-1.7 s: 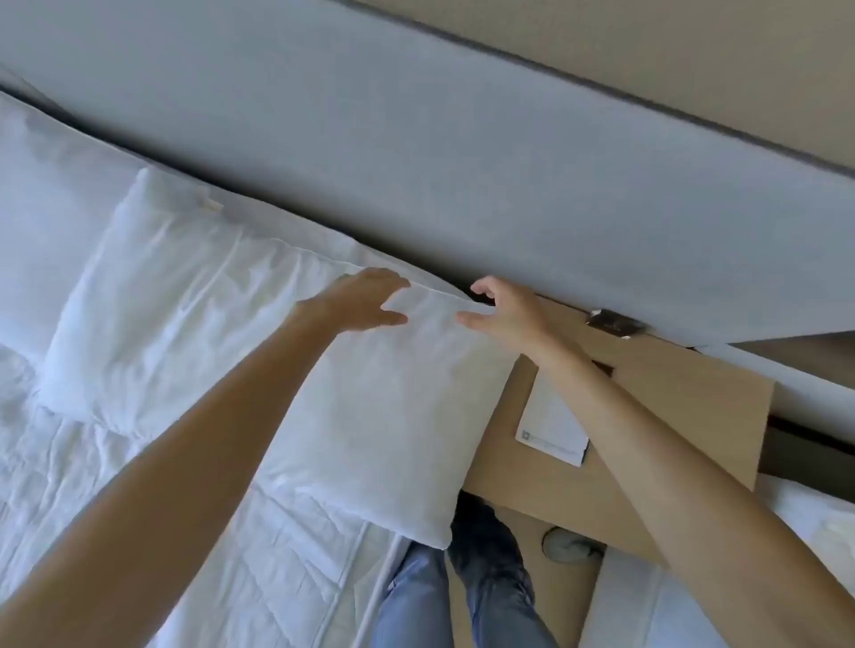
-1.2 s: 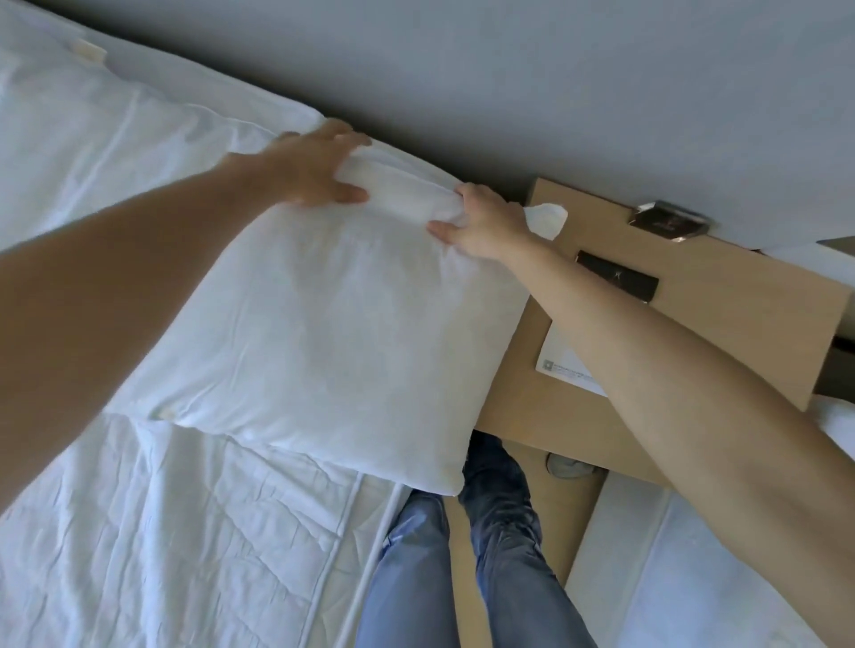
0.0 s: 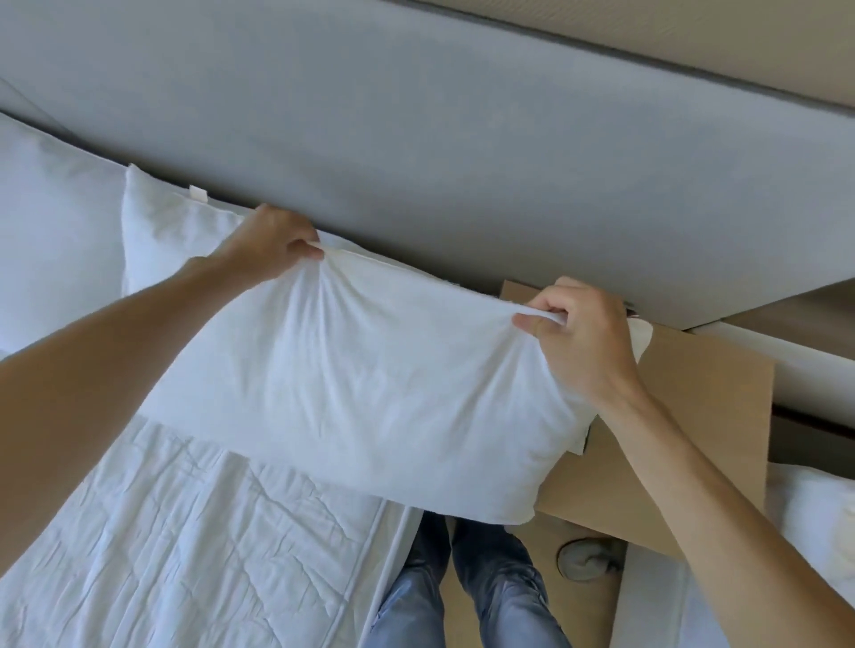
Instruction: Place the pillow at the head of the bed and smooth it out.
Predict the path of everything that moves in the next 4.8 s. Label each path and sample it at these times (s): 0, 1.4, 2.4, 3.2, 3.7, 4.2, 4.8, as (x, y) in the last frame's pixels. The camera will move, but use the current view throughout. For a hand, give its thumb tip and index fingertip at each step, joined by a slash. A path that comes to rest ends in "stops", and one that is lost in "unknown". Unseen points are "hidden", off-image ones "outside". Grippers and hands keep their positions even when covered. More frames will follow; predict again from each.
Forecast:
white pillow: (367, 367) (526, 276) (524, 272) (429, 250) (413, 237) (433, 231) (442, 245)
left hand: (312, 250)/(307, 246) (402, 165)/(401, 154) (288, 92)/(286, 101) (265, 71)/(253, 90) (315, 239)/(317, 224) (286, 290)/(273, 298) (261, 272)/(277, 264)
right hand: (514, 314)/(528, 326) (662, 238)/(682, 244) (465, 155)/(492, 164) (245, 122)/(275, 92) (257, 78)/(286, 74) (252, 55)/(299, 72) (278, 110)/(297, 98)

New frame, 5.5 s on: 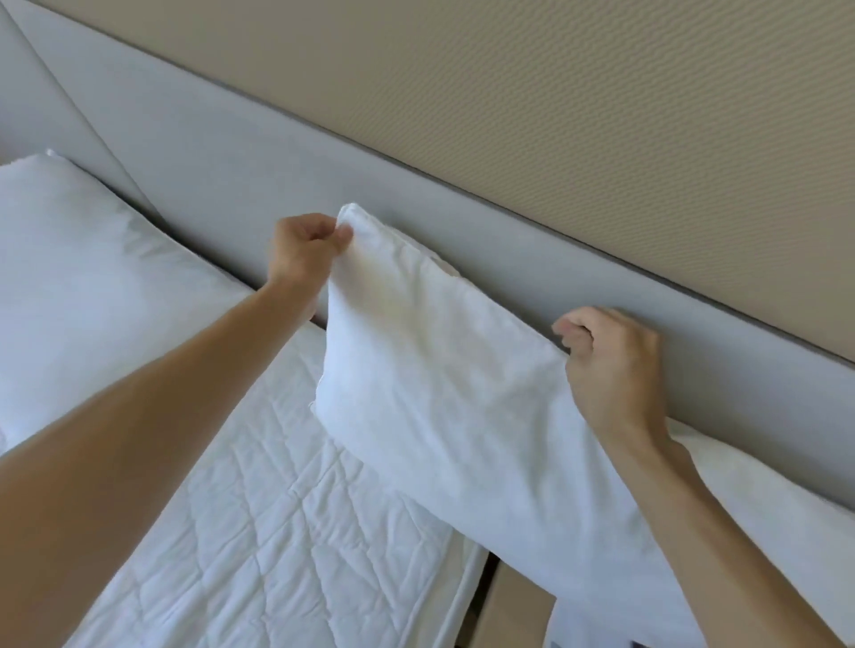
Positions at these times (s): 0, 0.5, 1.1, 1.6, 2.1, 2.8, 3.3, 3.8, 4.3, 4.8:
white pillow: (568, 481) (587, 491) (560, 470) (645, 513) (681, 535) (613, 493) (625, 489) (589, 459) (578, 462) (595, 481)
left hand: (349, 226)/(353, 232) (532, 375)/(535, 356) (695, 474)/(684, 433) outside outside outside (601, 598)/(593, 622) (522, 476)/(530, 484) (435, 454)/(477, 445) (477, 415)/(498, 410)
right hand: (574, 332)/(559, 331) (711, 501)/(726, 490) outside outside outside/(812, 609) outside outside (623, 558)/(600, 541) (670, 572)/(655, 556) (774, 630)/(760, 589)

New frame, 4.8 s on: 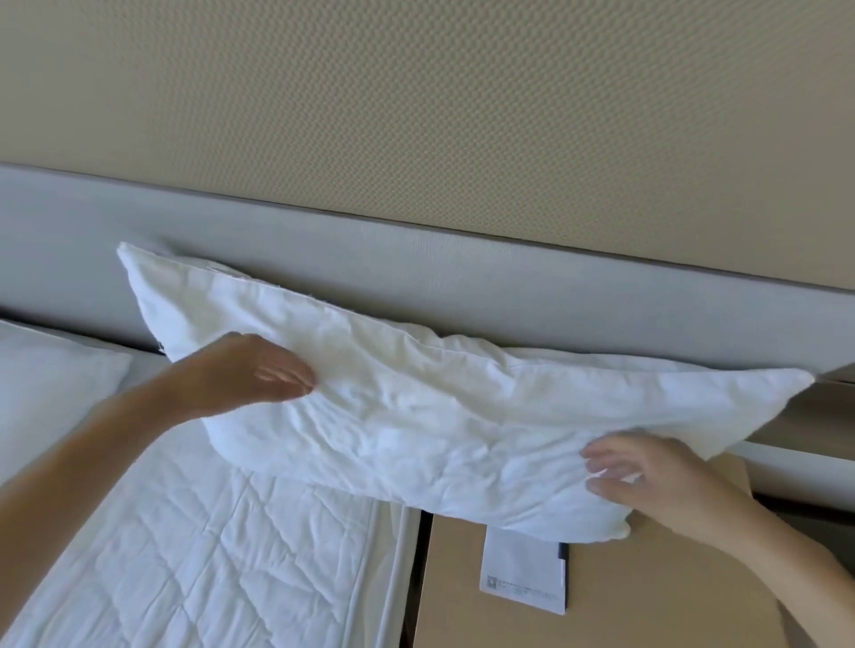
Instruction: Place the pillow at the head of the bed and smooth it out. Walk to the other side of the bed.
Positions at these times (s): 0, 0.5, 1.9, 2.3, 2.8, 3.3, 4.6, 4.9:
left hand: (298, 399)/(314, 387) (335, 310)/(325, 302) (124, 248)/(137, 250) (166, 306)/(197, 298) unknown
right hand: (582, 495)/(579, 464) (629, 361)/(640, 367) (452, 336)/(466, 342) (495, 351)/(513, 314) unknown

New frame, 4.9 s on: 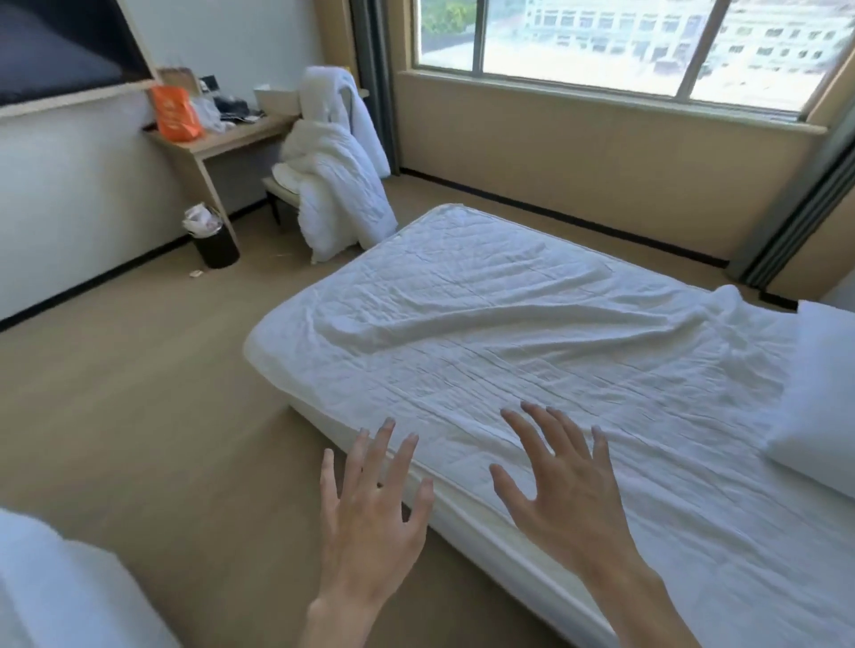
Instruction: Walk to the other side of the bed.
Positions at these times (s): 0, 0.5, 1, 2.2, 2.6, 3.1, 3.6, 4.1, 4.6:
left hand: (432, 482)/(420, 439) (254, 416)/(245, 389) (203, 320)/(191, 307) (97, 213)/(97, 211) (134, 157)/(138, 155) (200, 130)/(207, 126) (258, 108)/(267, 105) (332, 98)/(340, 96) (387, 93)/(394, 92)
right hand: (503, 470)/(511, 414) (301, 384)/(302, 348) (257, 292)/(257, 270) (120, 203)/(129, 193) (153, 157)/(163, 150) (211, 129)/(222, 125) (266, 109)/(277, 108) (337, 99)/(349, 96) (393, 92)/(404, 88)

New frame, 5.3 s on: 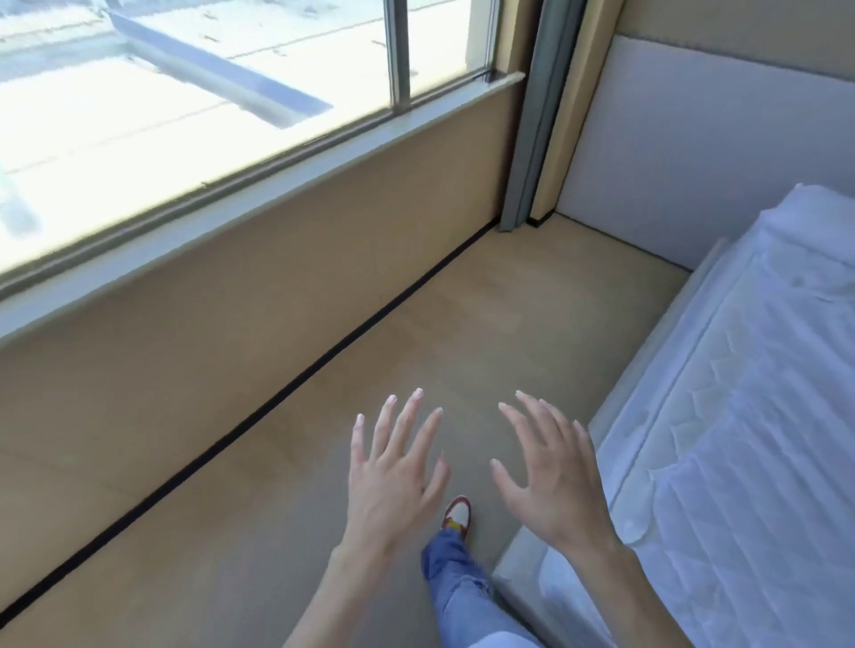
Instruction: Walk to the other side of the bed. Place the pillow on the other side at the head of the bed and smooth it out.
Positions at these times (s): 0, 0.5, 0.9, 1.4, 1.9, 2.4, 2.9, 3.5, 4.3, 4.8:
white pillow: (818, 220) (818, 220) (818, 220) (818, 220) (818, 220) (818, 220) (818, 220) (818, 220) (854, 263) outside
left hand: (438, 461)/(435, 418) (528, 279)/(533, 260) (602, 202)/(608, 189) (683, 148)/(692, 144) (789, 133)/(796, 131) outside outside outside outside/(854, 206) outside
right hand: (497, 466)/(506, 412) (578, 283)/(593, 262) (645, 202)/(662, 191) (727, 155)/(744, 153) (825, 147)/(842, 149) outside outside outside outside outside

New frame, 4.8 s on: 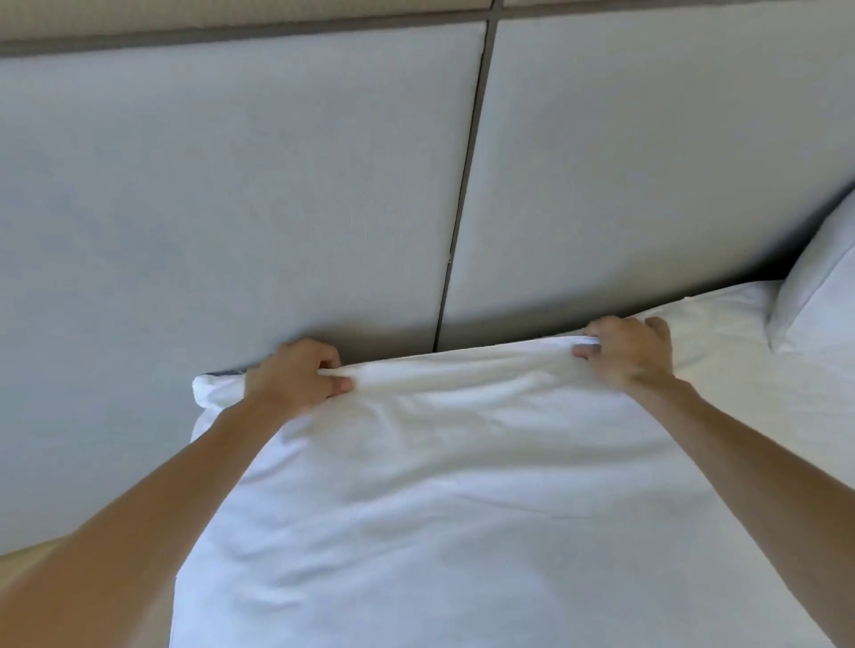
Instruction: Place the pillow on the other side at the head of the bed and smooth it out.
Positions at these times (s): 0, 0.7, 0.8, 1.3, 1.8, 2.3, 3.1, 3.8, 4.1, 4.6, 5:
white pillow: (474, 488) (488, 324) (487, 313) (487, 324) (486, 337) (457, 337) (438, 363) (437, 349) (414, 349) (468, 317) (467, 329)
left hand: (349, 380)/(328, 383) (299, 206)/(242, 222) (292, 199)/(249, 210) (139, 251)/(103, 259) (129, 187)/(120, 218) outside (262, 517)/(241, 476) (200, 572)/(200, 566) (113, 417)/(122, 366) outside (284, 196)/(235, 202)
right hand: (582, 343)/(600, 356) (769, 120)/(798, 172) (728, 110)/(760, 157) (771, 159)/(769, 182) (749, 145)/(755, 180) (272, 236)/(284, 205) (12, 241)/(70, 254) outside/(20, 228) (241, 234)/(249, 209) (512, 149)/(536, 171) (573, 178)/(581, 178)

